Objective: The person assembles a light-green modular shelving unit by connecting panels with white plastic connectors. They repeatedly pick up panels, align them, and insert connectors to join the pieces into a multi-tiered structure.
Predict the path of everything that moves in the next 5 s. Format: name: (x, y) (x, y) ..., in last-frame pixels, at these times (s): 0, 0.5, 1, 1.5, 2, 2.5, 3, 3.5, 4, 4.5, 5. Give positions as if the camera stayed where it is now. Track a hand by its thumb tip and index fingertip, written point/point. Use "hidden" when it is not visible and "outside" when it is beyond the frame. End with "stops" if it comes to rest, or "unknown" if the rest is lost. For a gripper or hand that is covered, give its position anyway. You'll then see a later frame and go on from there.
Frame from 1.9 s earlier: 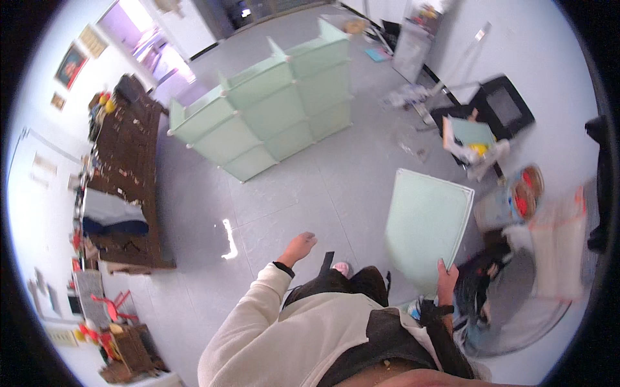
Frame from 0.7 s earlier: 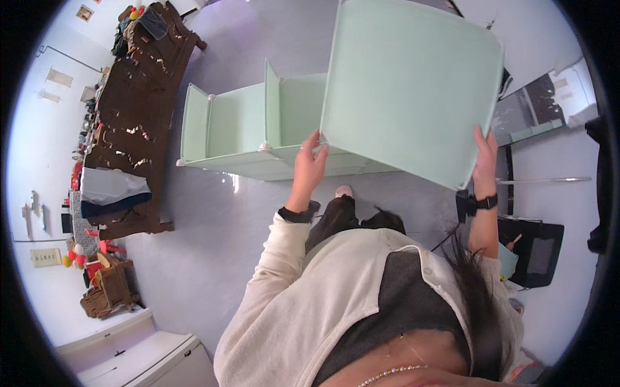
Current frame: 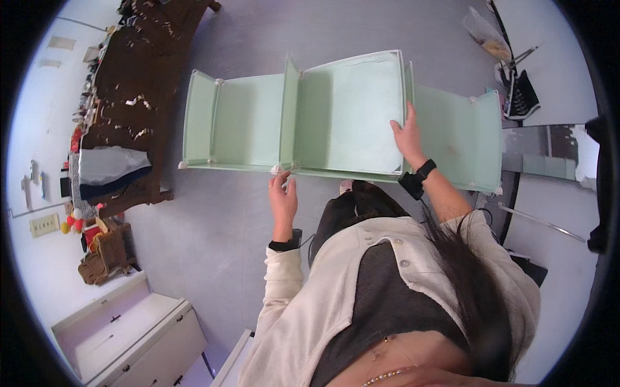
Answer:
light-green square panel: (350, 116) (347, 119) (339, 110) (330, 103) (424, 113) (462, 128) (447, 126) (444, 128) (440, 128) stops
left hand: (292, 180)/(288, 173) (300, 181)/(295, 171) (306, 182)/(299, 173) (310, 163)/(306, 146) (392, 180)/(396, 166) (412, 167)/(408, 160) (401, 153)/(396, 150) (399, 155)/(393, 149) (402, 158)/(397, 143) (394, 161)/(397, 142) (392, 156)/(390, 140)
right hand: (393, 121)/(408, 104) (389, 124)/(398, 120) (374, 121)/(376, 112) (374, 193)/(363, 180) (489, 183)/(480, 179) (515, 170)/(508, 175) (507, 153)/(502, 157) (503, 155)/(499, 160) (496, 161)/(494, 170) (496, 160)/(491, 165) (493, 159)/(493, 171)

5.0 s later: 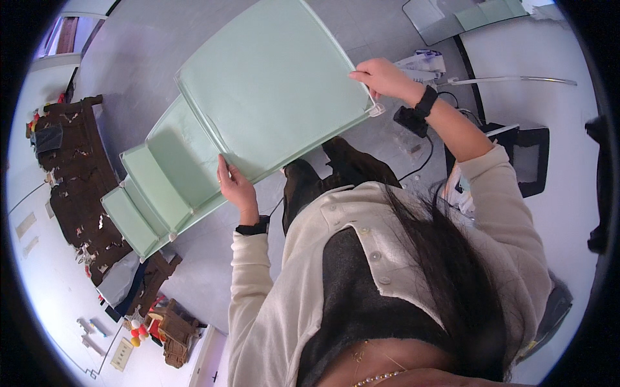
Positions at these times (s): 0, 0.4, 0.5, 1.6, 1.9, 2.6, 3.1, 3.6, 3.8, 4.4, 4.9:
light-green square panel: (272, 89) (271, 87) (271, 88) (272, 88) (276, 88) (294, 81) (291, 79) (286, 83) (285, 79) (283, 82) (288, 88)
left hand: (231, 166)/(219, 155) (231, 167)/(220, 156) (231, 167)/(220, 157) (235, 181)/(221, 175) (315, 181)/(300, 184) (380, 105)/(375, 125) (382, 105)/(378, 127) (380, 121)/(377, 129) (366, 155)/(355, 139) (362, 132)/(358, 125) (282, 226)/(279, 214)
right hand: (350, 75)/(365, 85) (352, 77)/(358, 71) (352, 77)/(357, 70) (364, 32)/(367, 33) outside (279, 11)/(281, 18) (275, 12)/(276, 17) (279, 11)/(284, 16) (256, 10)/(269, 19) (266, 17)/(277, 21) (198, 52)/(215, 58)

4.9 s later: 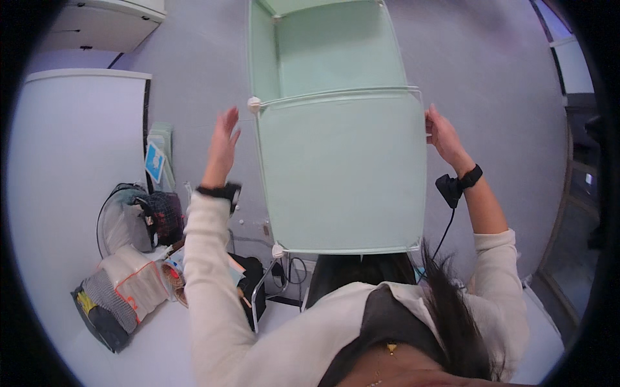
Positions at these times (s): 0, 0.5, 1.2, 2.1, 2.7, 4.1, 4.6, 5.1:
light-green square panel: (343, 172) (346, 176) (348, 177) (349, 86) stops
left hand: (219, 117)/(235, 111) (243, 68)/(258, 65) (250, 70)/(261, 71) (343, 251)/(346, 247) (349, 252)/(354, 250) (311, 226)/(314, 224) (302, 209)/(307, 207) (296, 211)/(302, 210)
right hand: (432, 114)/(416, 122) (426, 97)/(411, 107) (426, 95)/(412, 105) (410, 144)/(406, 140) (288, 188)/(289, 182) (239, 162)/(229, 160) (242, 162)/(235, 163) (243, 162)/(238, 163)

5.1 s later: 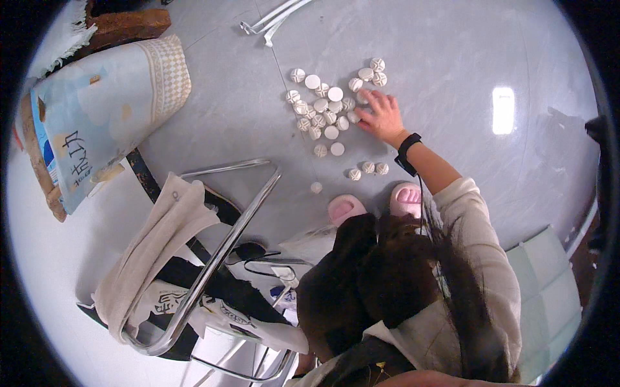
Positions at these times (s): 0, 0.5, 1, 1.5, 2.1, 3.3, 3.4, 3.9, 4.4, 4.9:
white round plastic connector: hidden (374, 116) (391, 122) (456, 153) outside outside outside outside (469, 385) (493, 365)
white round plastic connector: hidden (385, 108) (403, 116) hidden hidden hidden hidden hidden hidden hidden
left hand: (322, 335)/(326, 332) (318, 334)/(322, 331) (313, 337)/(317, 335) (295, 362)/(300, 356) outside/(267, 380) outside outside outside outside outside
right hand: (362, 123)/(358, 111) (382, 126)/(378, 114) (394, 132)/(397, 119) (449, 161)/(458, 153) outside outside outside outside outside/(468, 382) (489, 367)/(495, 363)

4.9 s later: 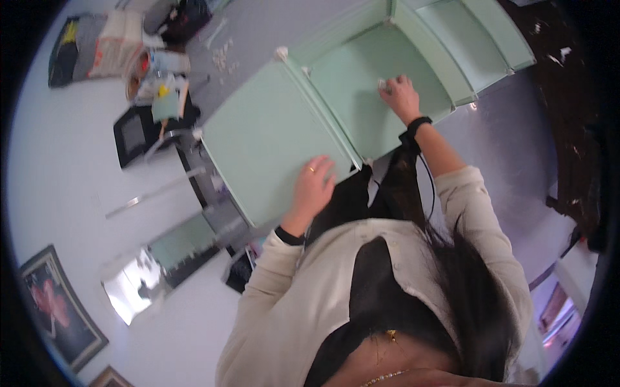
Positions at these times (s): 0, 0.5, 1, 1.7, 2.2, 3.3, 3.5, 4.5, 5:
white round plastic connector: (384, 85) (384, 82) (302, 224) (253, 233) (256, 232) (253, 231) (254, 231) (251, 230) (247, 225)
left hand: (332, 175)/(331, 163) (359, 191)/(355, 183) (312, 222)/(305, 211) (265, 234)/(259, 233) (265, 235)/(261, 234) (265, 238)/(262, 234) (265, 240)/(262, 236) (264, 237)/(259, 232) (261, 230)/(255, 223)
right hand: (382, 91)/(388, 84) (384, 89)/(383, 75) (320, 223)/(310, 211) (273, 230)/(265, 228) (277, 231)/(267, 229) (281, 229)/(281, 221) (287, 215)/(287, 217) (284, 215)/(283, 218) (285, 209)/(285, 212)

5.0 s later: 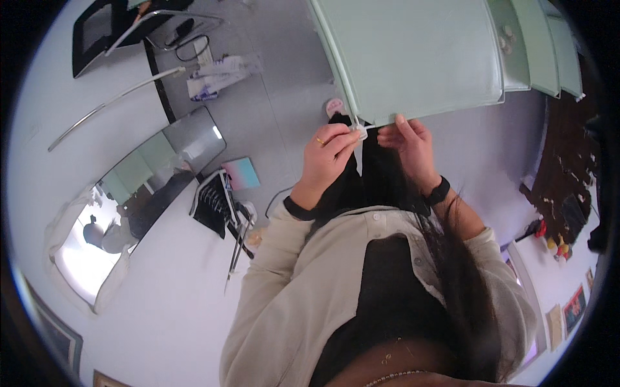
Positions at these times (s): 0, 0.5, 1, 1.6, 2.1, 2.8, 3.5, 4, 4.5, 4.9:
white round plastic connector: (359, 132) (361, 135) (353, 124) (356, 116) (357, 123) (358, 128) (365, 129) (364, 124) (380, 120) (386, 120)
left hand: (356, 143)/(356, 132) outside outside outside outside (350, 108)/(344, 79) (353, 105)/(354, 77) (346, 104)/(351, 79) (370, 121)/(367, 99) (473, 102)/(472, 95)
right hand: (399, 118)/(390, 123) (376, 133)/(382, 116) (377, 128)/(387, 105) (366, 121)/(372, 100) (370, 118)/(365, 98) (510, 107)/(506, 99) (492, 51)/(478, 42) (493, 56)/(482, 51) (493, 54)/(498, 45) (488, 47)/(488, 38)

